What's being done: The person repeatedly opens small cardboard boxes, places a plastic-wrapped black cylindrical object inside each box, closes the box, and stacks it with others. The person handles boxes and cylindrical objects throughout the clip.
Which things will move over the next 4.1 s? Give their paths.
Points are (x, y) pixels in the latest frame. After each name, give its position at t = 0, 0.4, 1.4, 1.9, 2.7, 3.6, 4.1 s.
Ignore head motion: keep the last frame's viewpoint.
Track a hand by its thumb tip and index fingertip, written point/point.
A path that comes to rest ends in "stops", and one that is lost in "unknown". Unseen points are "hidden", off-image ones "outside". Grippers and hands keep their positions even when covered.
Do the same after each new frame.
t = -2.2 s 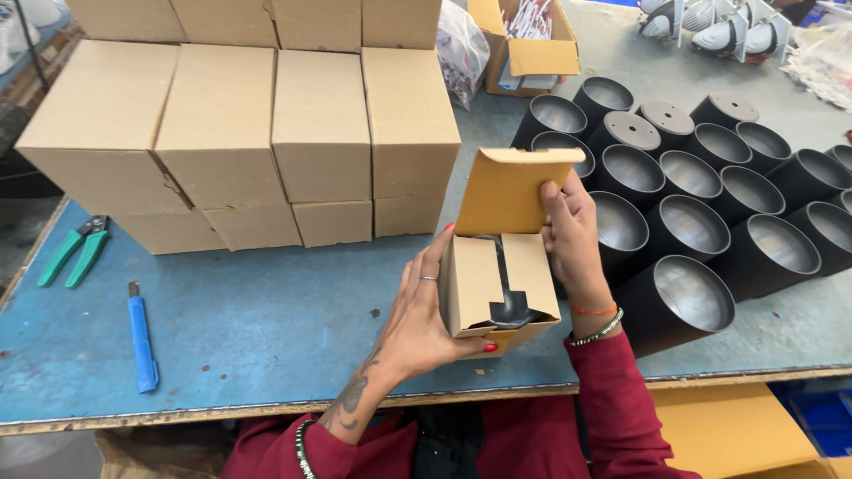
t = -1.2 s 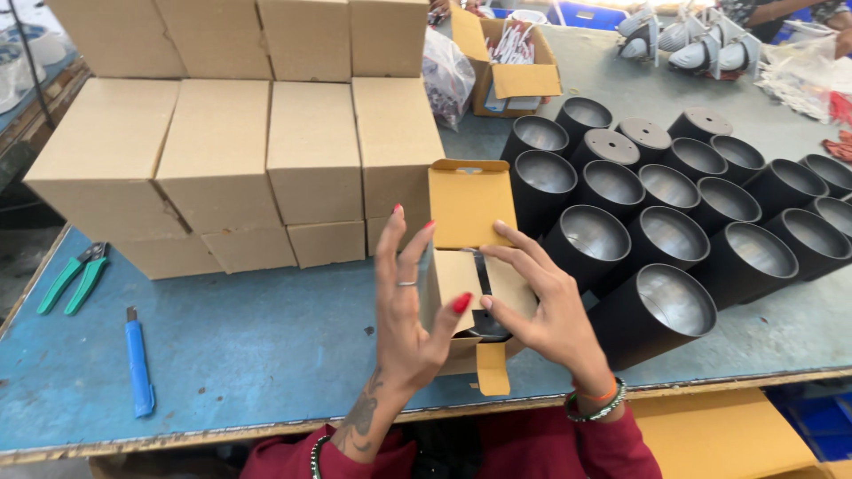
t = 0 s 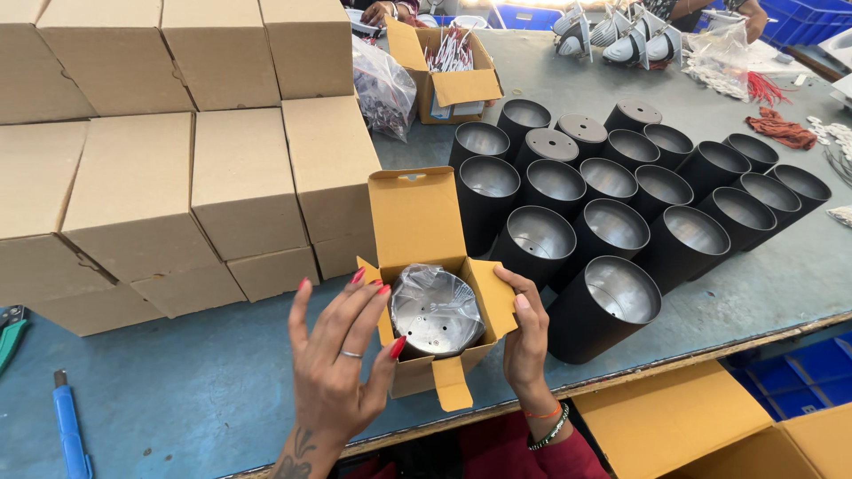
small cardboard box: (434, 313) (433, 316) (417, 318) (427, 324) (427, 336) (427, 336) (435, 333)
clear plastic bag: (433, 290) (436, 288) (426, 288) (443, 297) (437, 305) stops
left hand: (393, 340)/(382, 293) (368, 345)/(367, 313) (435, 333)/(427, 319) (423, 339)/(427, 309) (415, 350)/(425, 290) (324, 306)/(315, 275) (401, 371)/(400, 305)
right hand: (522, 298)/(499, 272) (520, 301)/(494, 273) (459, 300)/(462, 290) (493, 283)/(476, 267) (484, 355)/(475, 349) (461, 291)/(440, 262) (438, 356)/(447, 282)

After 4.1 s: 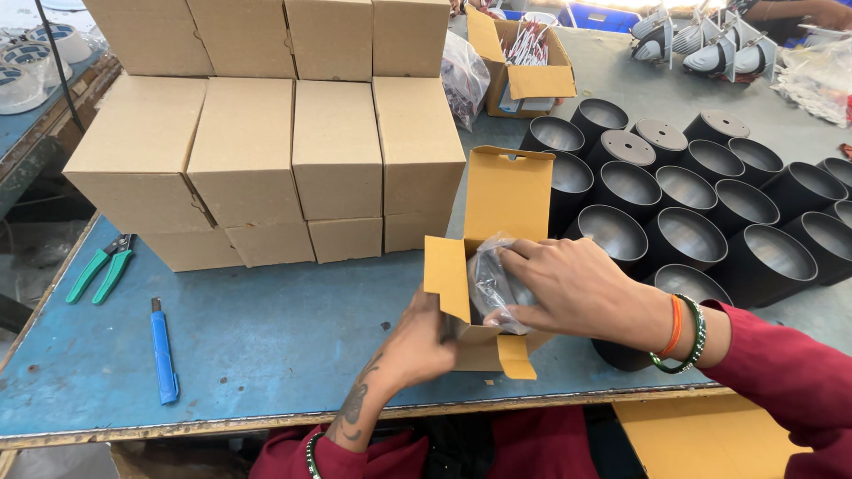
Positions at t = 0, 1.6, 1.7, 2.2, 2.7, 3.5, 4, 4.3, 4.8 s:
small cardboard box: (490, 306) (462, 267) (457, 266) (501, 237) stops
black metal cylinder: (503, 286) hidden outside outside (783, 353) (802, 306) (777, 296) (748, 256) (737, 214)
clear plastic bag: (498, 282) hidden (773, 245) (732, 281) (603, 381) (504, 288) (422, 243) (418, 244) (408, 245)
left hand: (449, 340)/(454, 279) (482, 319)/(427, 238) (479, 319)/(423, 237) (470, 308)/(361, 245) (573, 409)/(564, 323) (476, 320)/(494, 290) (439, 311)/(447, 275) (438, 313)/(448, 282) (425, 305)/(425, 266)

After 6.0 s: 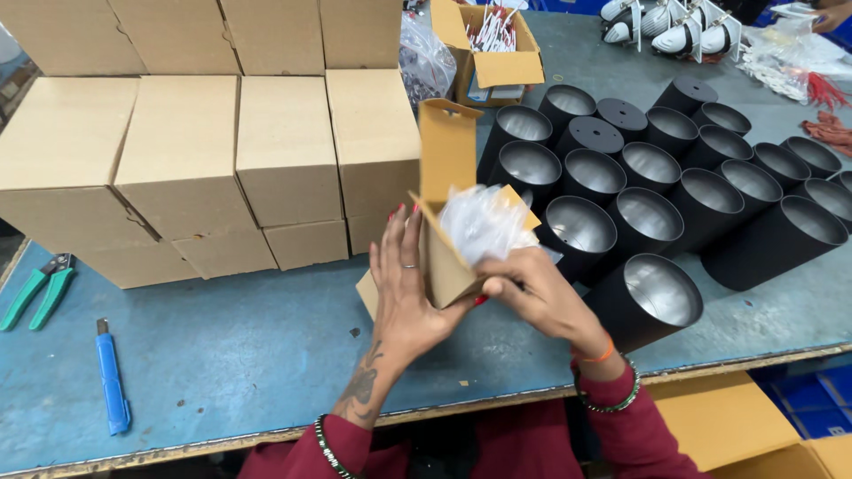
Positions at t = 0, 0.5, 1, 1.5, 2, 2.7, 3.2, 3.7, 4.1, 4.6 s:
small cardboard box: (450, 259) (449, 282) (452, 285) (458, 277) (450, 273) (451, 268) (448, 271) (450, 271) (450, 285) (452, 298)
clear plastic bag: (485, 226) (468, 283) hidden hidden hidden hidden hidden hidden hidden hidden
left hand: (482, 304)/(416, 212) (452, 331)/(422, 229) (449, 339)/(420, 245) (459, 330)/(408, 239) (439, 313)/(409, 238) (457, 325)/(457, 280) (455, 316)/(452, 285) (449, 312)/(452, 288) (478, 338)/(457, 303) (475, 350)/(467, 262)
right hand: (481, 286)/(482, 280) (532, 281)/(527, 257) (476, 254)/(471, 218) (491, 294)/(491, 272) (487, 294)/(486, 278) (493, 294)/(484, 280) (480, 308)/(476, 279) (468, 307)/(478, 283) (490, 319)/(488, 303) (528, 359)/(514, 314)

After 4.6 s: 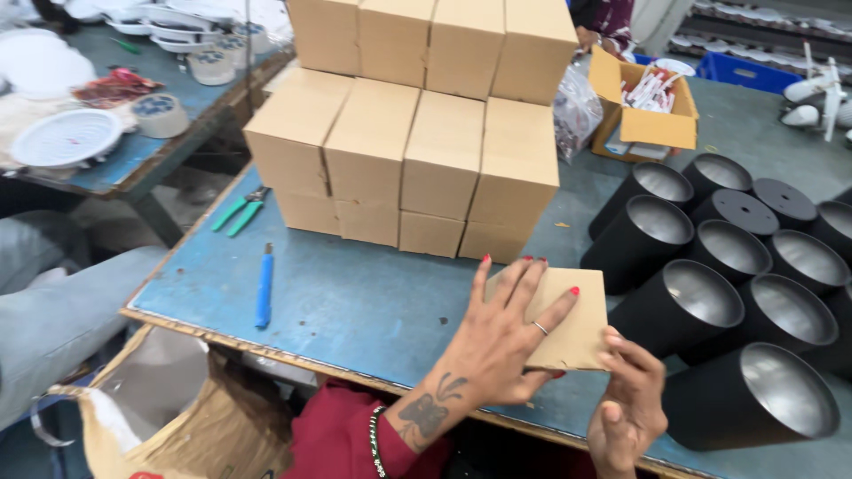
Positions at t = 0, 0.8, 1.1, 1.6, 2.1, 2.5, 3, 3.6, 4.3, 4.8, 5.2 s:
small cardboard box: (552, 319) (236, 38) (281, 72) (294, 60) (302, 101) stops
left hand: (558, 376)/(578, 292) (289, 134)/(103, 80) (312, 138)/(202, 74) (328, 126)/(223, 60) (510, 231)/(506, 186) (525, 318)/(536, 309) (546, 334)/(554, 328) (538, 322)/(544, 315) (513, 319)/(516, 312) (501, 320)/(502, 316) (504, 321)/(509, 318)
right hand: (611, 404)/(606, 359) (552, 363)/(553, 355) (554, 360)/(551, 356) (555, 359)/(550, 357) (555, 360)/(551, 358) (576, 369)/(568, 366) outside outside outside outside outside

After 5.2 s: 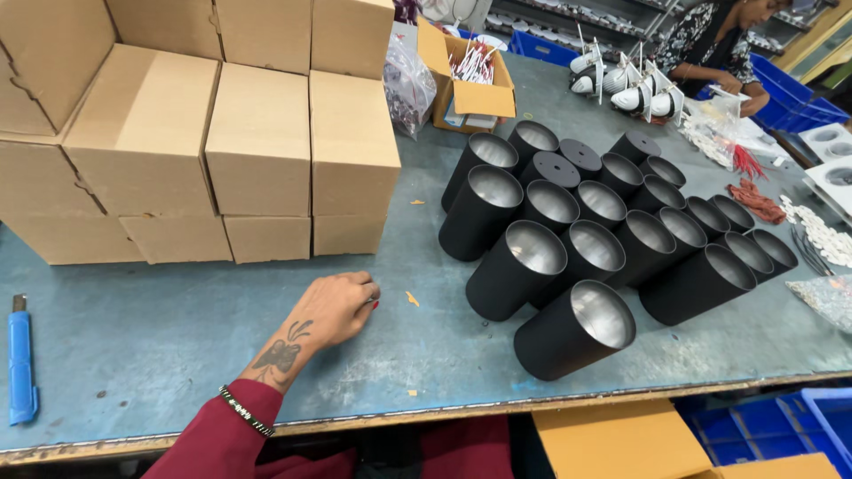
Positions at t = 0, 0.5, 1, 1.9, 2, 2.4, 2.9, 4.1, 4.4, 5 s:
small cardboard box: hidden (735, 424) (421, 317) (421, 291) (418, 287) (397, 280) (412, 276) (407, 282) (406, 287) (400, 281)
left hand: (367, 306)/(372, 301) (403, 319)/(405, 304) (385, 294)/(394, 259) (368, 250)/(377, 238) (372, 271)/(371, 258) (399, 283)/(359, 216) (422, 300)/(365, 216) (413, 326)/(363, 208) (410, 326)/(373, 211) (403, 322)/(362, 206)
right hand: (646, 475)/(696, 426) (588, 453)/(641, 376) (453, 341)/(482, 257) (400, 408)/(441, 347) (409, 384)/(439, 332) (419, 334)/(468, 283) (409, 351)/(416, 355) (457, 181)/(447, 168) (445, 141)/(450, 122) (416, 274)/(410, 238)

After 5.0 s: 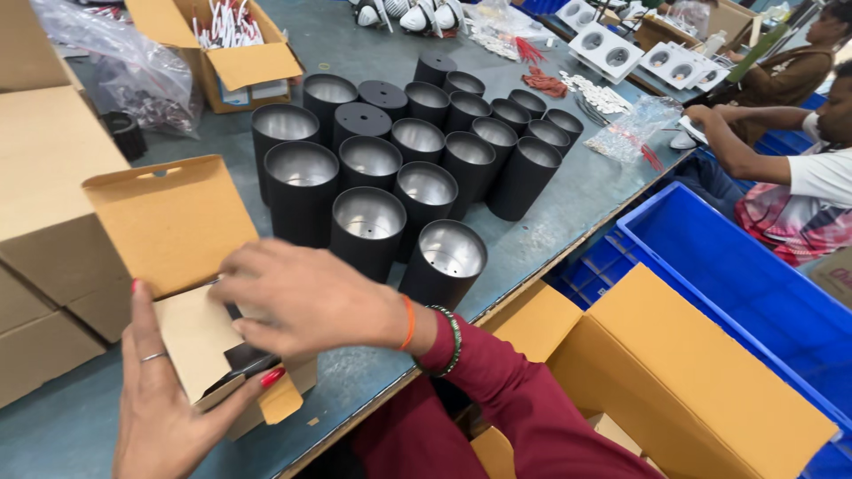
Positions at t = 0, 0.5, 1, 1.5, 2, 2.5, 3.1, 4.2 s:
small cardboard box: (229, 343) (233, 344) (230, 341) (244, 321) (224, 350) (240, 338) (234, 357) (236, 348)
black metal cylinder: (248, 354) (244, 340) (228, 312) (215, 339) (155, 397) stops
clear plastic bag: hidden (255, 304) (245, 288) (242, 301) (243, 309) (231, 298) (226, 319) (215, 309)
left hand: (264, 377)/(126, 283) (262, 379)/(115, 286) (264, 375)/(126, 284) (259, 370)/(153, 291) (259, 373)/(97, 300) (278, 355)/(254, 317) (237, 340)/(168, 322) (131, 333)/(147, 339)
right hand: (240, 330)/(210, 294) (319, 279)/(294, 262) (217, 358)/(220, 305) (169, 472)/(96, 395) (262, 316)/(247, 285) (272, 281)/(259, 265) (241, 298)/(227, 278) (269, 343)/(289, 309)

